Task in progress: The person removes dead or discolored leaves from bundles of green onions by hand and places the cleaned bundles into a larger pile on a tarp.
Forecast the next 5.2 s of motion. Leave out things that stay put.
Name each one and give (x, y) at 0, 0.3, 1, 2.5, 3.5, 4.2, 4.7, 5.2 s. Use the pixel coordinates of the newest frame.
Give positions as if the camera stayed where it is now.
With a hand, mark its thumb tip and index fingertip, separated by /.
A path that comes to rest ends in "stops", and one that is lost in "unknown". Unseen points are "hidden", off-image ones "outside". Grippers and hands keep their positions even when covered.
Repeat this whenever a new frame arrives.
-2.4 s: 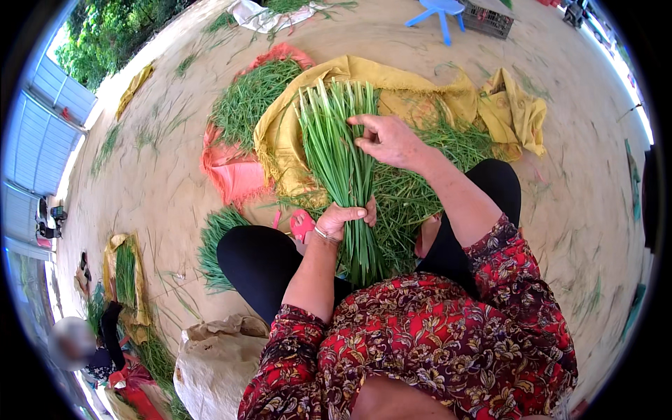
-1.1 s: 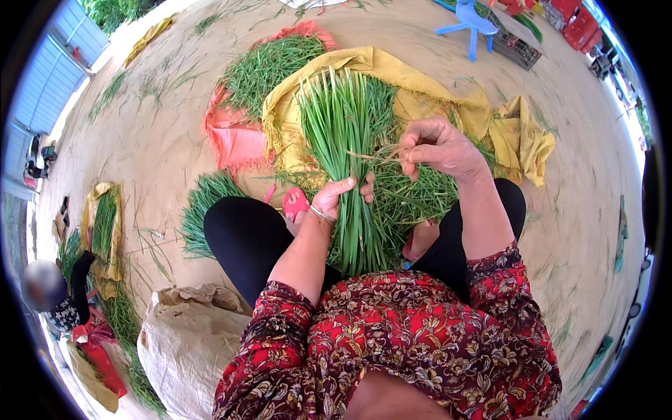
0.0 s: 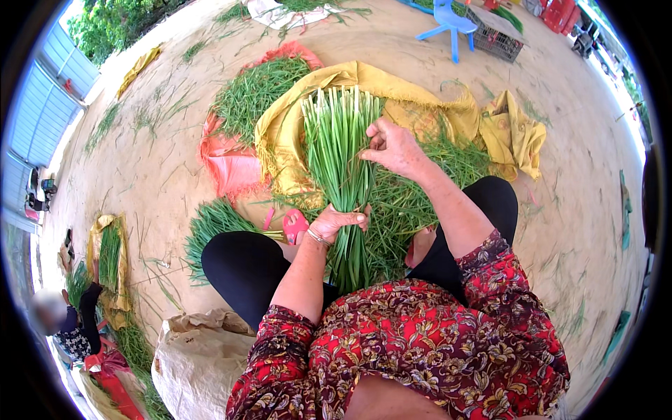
bundle of green onions: (343, 173) (340, 173) (323, 174) (319, 178) (315, 178) (309, 180) (314, 171) (321, 173)
left hand: (364, 218)/(368, 203) (359, 214)/(363, 200) (337, 212)/(346, 207) (318, 206)/(347, 192) (313, 199)/(338, 188) (313, 197)/(333, 174) (340, 204)/(341, 180) (341, 216)/(347, 193)
right hand: (365, 155)/(373, 136) (379, 138)/(382, 137) (426, 120)/(442, 98) (343, 185)/(345, 188) (335, 194)/(336, 186) (406, 216)/(412, 208) (334, 190)/(330, 182) (339, 193)/(338, 187)

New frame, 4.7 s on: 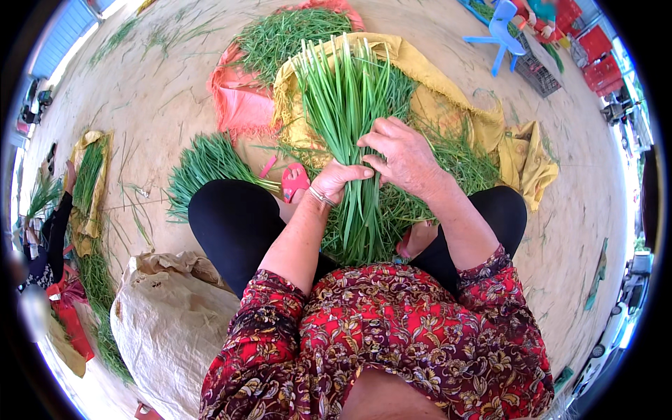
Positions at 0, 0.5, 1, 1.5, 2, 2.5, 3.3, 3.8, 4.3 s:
bundle of green onions: (351, 131) (360, 136) (362, 132) (367, 137) (378, 144) (375, 142) (388, 160) (396, 163) (384, 155)
left hand: (370, 174)/(375, 149) (370, 187)/(379, 165) (377, 186)/(377, 172) (374, 190)/(378, 174) (377, 199)/(380, 185) (374, 196)/(378, 181) (380, 206)/(386, 189) (380, 213)/(389, 182) (376, 202)/(379, 183)
right hand: (372, 158)/(371, 148) (379, 163)/(381, 157) (443, 103)/(445, 105) (437, 134)/(441, 139) (435, 100)/(441, 96) (482, 106)/(491, 107) (416, 132)/(422, 113) (439, 115)/(445, 113) (515, 131)/(523, 129)

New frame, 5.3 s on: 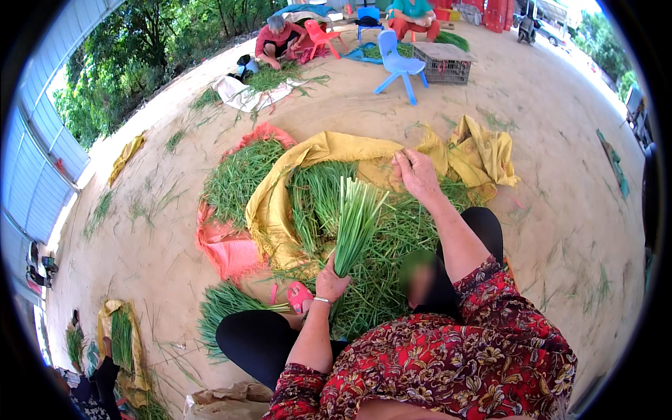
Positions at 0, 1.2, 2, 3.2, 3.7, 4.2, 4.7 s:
bundle of green onions: (352, 237) (343, 235) (351, 238) (343, 241) (352, 245) (320, 231) (348, 215)
left hand: (347, 275)/(336, 248) (338, 271)/(330, 234) (331, 266)/(329, 233) (327, 262)/(321, 232) (335, 262)/(325, 235) (316, 260)/(290, 233) (355, 257)/(324, 228)
right hand: (394, 155)/(394, 165) (358, 203)/(362, 199) (357, 203)/(365, 195) (361, 202)/(361, 208) (339, 242)/(339, 238) (368, 276)/(367, 271) (342, 220)/(337, 219)

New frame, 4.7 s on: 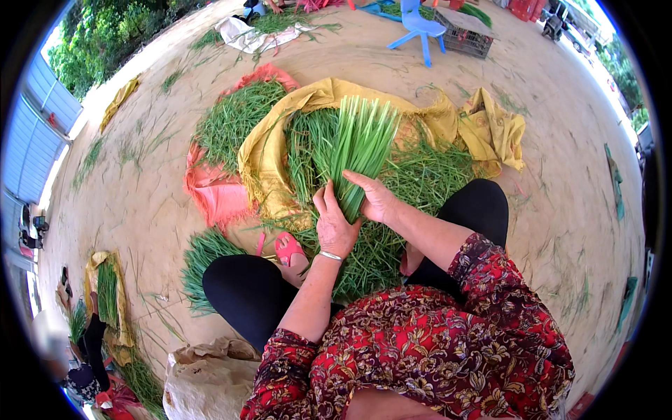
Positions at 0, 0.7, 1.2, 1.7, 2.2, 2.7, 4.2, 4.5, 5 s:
bundle of green onions: (354, 168) (326, 186) (319, 186) (308, 185) (324, 189) (336, 194) (310, 195) (312, 190) (310, 189)
left hand: (355, 214)/(325, 179) (346, 229)/(358, 215) (338, 224)/(347, 216) (334, 223)/(339, 218) (346, 236)/(351, 231) (336, 243)/(352, 225) (330, 225)/(335, 204) (329, 232)/(341, 207) (340, 225)/(338, 208)
right hand: (346, 172)/(341, 170) (347, 172)/(366, 177) (356, 198)/(362, 199) (345, 179)/(350, 168) (363, 152)/(367, 142) (368, 127)/(361, 123) (336, 187)/(333, 176) (331, 195)/(331, 187) (331, 194)/(331, 187)

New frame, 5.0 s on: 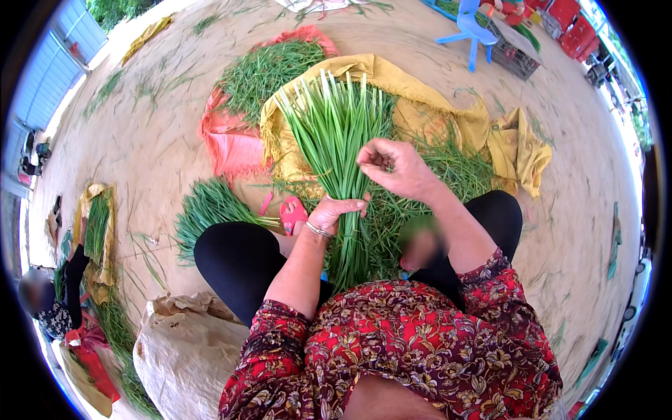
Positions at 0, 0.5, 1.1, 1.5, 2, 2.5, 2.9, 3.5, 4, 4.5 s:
bundle of green onions: (340, 160) (343, 159) (342, 159) (345, 157) (342, 163) (357, 164) (355, 165) (369, 180) (360, 170) (358, 172)
left hand: (363, 204)/(364, 185) (361, 209)/(367, 184) (365, 202)/(370, 183) (370, 205)/(367, 188) (367, 203)/(365, 192) (372, 216)/(373, 199) (369, 210)/(368, 197) (373, 227)/(375, 209) (367, 219)/(380, 199) (370, 223)/(374, 201)
right hand: (366, 170)/(367, 163) (364, 174)/(365, 161) (371, 168)/(368, 161) (359, 172)/(361, 168) (412, 174)/(413, 176) (370, 166)/(376, 160) (425, 125)/(418, 125) (377, 159)/(381, 153) (403, 148)/(397, 148) (380, 163)/(380, 164)

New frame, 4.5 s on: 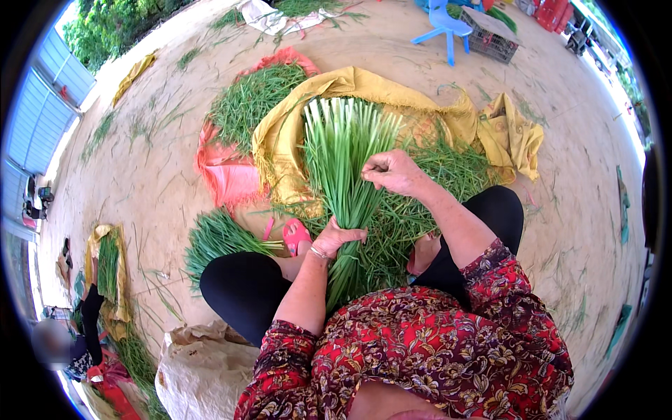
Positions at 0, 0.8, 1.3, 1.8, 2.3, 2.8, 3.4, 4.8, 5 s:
bundle of green onions: (348, 187) (364, 191) (368, 188) (370, 192) (367, 187) (351, 181) (360, 183) (384, 189) (397, 198)
left hand: (365, 235)/(367, 212) (368, 238)/(369, 224) (367, 235)/(368, 215) (363, 231)/(355, 206) (357, 228)/(351, 192) (341, 222)/(334, 181) (339, 220)/(349, 181) (344, 225)/(366, 192) (350, 225)/(380, 197)
right hand: (366, 175)/(366, 177) (379, 145)/(377, 142) (394, 128)/(389, 129) (374, 162)/(380, 155) (378, 160)/(382, 154) (437, 104)/(436, 102) (396, 134)/(407, 131) (432, 121)/(437, 127) (419, 139)/(427, 147)

